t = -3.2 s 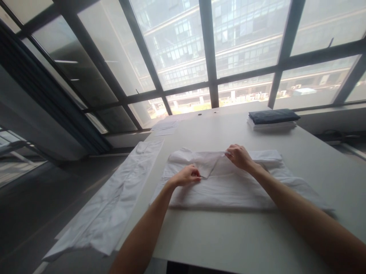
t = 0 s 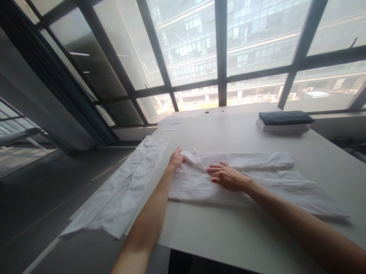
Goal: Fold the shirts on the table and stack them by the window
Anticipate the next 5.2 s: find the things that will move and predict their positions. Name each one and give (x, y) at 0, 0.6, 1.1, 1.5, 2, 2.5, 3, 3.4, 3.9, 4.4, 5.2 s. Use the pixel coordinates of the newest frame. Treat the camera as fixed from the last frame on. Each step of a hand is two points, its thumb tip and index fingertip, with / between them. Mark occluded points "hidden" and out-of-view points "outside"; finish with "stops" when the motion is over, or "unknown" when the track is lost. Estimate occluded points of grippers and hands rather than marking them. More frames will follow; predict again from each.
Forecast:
white shirt: (239, 180) (239, 180) (237, 179) (233, 178) (228, 175) (231, 176) (234, 177) stops
left hand: (183, 155)/(179, 147) (174, 154)/(175, 155) (176, 158)/(175, 153) (188, 155)/(189, 149) (204, 162)/(205, 154) (204, 163)/(206, 154) (202, 163)/(200, 154) (238, 164)/(236, 155) (239, 166)/(234, 156) (189, 162)/(187, 155) (178, 162)/(177, 156)
right hand: (211, 181)/(208, 181) (211, 180)/(208, 180) (240, 150)/(235, 149) (273, 162)/(270, 160) (285, 165)/(283, 167) (225, 151)/(226, 145) (242, 157)/(245, 149) (242, 157)/(245, 149) (238, 159)/(235, 153) (235, 162)/(233, 154) (225, 169)/(224, 160)

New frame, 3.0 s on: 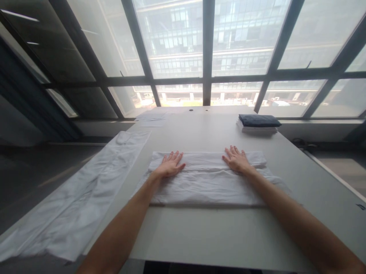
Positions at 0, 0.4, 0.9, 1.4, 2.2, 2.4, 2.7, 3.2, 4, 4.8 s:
left hand: (184, 163)/(182, 154) (219, 164)/(218, 155) (220, 166)/(216, 156) (170, 163)/(168, 156) (158, 162)/(157, 156) (161, 158)/(158, 153) (189, 169)/(190, 159) (168, 170)/(169, 160) (150, 175)/(148, 176) (145, 173)/(143, 176)
right hand: (223, 157)/(226, 149) (223, 157)/(226, 150) (219, 159)/(217, 153) (217, 162)/(215, 154) (207, 169)/(207, 160) (207, 168)/(207, 160) (208, 167)/(207, 160) (209, 168)/(209, 160) (255, 176)/(257, 178) (259, 175)/(261, 177)

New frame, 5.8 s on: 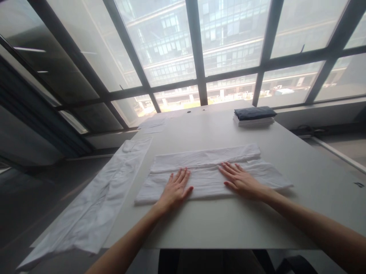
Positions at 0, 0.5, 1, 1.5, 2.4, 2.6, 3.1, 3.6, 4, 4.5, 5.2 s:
white shirt: (208, 172) (208, 172) (208, 172) (208, 172) (208, 172) (208, 172) (202, 173) (200, 173) (193, 174) stops
left hand: (191, 187)/(189, 172) (157, 183)/(146, 175) (223, 166)/(221, 156) (225, 169)/(223, 160) unknown
right hand: (225, 182)/(219, 168) (224, 183)/(218, 169) (232, 167)/(228, 157) (242, 156)/(248, 149) (269, 139)/(264, 141) (274, 149)/(273, 153) (257, 153)/(252, 155) (243, 146)/(240, 144) (214, 153)/(216, 152) (218, 152)/(216, 146) (218, 149)/(218, 143)

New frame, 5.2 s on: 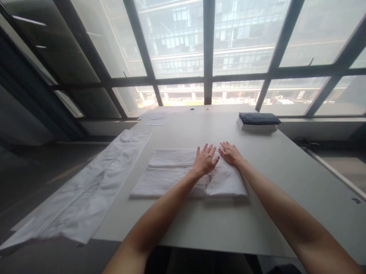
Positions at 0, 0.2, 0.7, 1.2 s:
left hand: (218, 160)/(216, 150) (214, 159)/(211, 151) (210, 159)/(212, 151) (201, 153)/(203, 146)
right hand: (219, 150)/(220, 145) (224, 147)/(222, 144) (214, 195)/(212, 176) (208, 177)/(211, 163)

